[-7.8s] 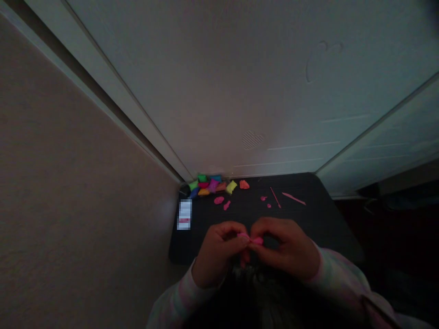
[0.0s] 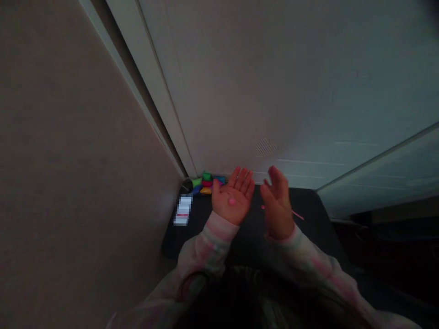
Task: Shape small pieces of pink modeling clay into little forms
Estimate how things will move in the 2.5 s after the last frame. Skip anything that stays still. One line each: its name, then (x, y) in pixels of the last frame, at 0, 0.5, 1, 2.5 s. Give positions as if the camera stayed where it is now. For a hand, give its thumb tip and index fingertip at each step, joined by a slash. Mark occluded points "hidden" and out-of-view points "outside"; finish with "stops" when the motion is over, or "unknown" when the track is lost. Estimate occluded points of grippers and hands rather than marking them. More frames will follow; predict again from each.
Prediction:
pink clay lump: (232, 201) (240, 214) (239, 215) (255, 206)
left hand: (217, 180)/(238, 169) (215, 180)/(249, 169) (209, 185)/(242, 167) (254, 209)/(257, 211)
right hand: (262, 186)/(269, 166) (240, 210)/(233, 191) unknown

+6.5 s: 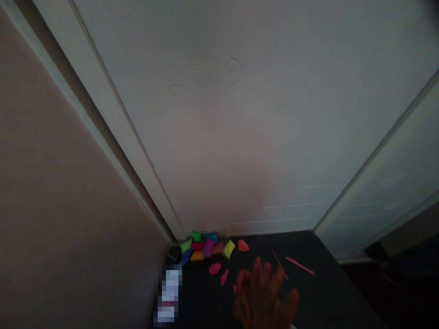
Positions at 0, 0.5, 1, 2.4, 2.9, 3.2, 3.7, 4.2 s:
pink clay lump: hidden hidden (249, 305) hidden hidden (253, 308) (233, 288) (244, 289)

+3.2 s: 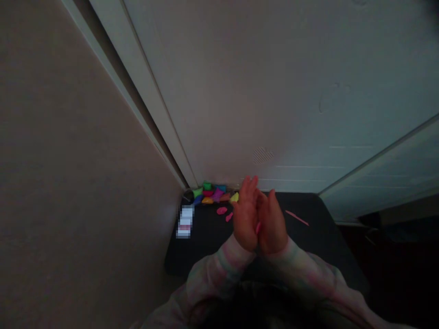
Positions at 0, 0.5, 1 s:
pink clay lump: (258, 228) (242, 213) (252, 215)
right hand: (266, 192)/(242, 185) (248, 208)/(248, 203) (245, 218)/(251, 219)

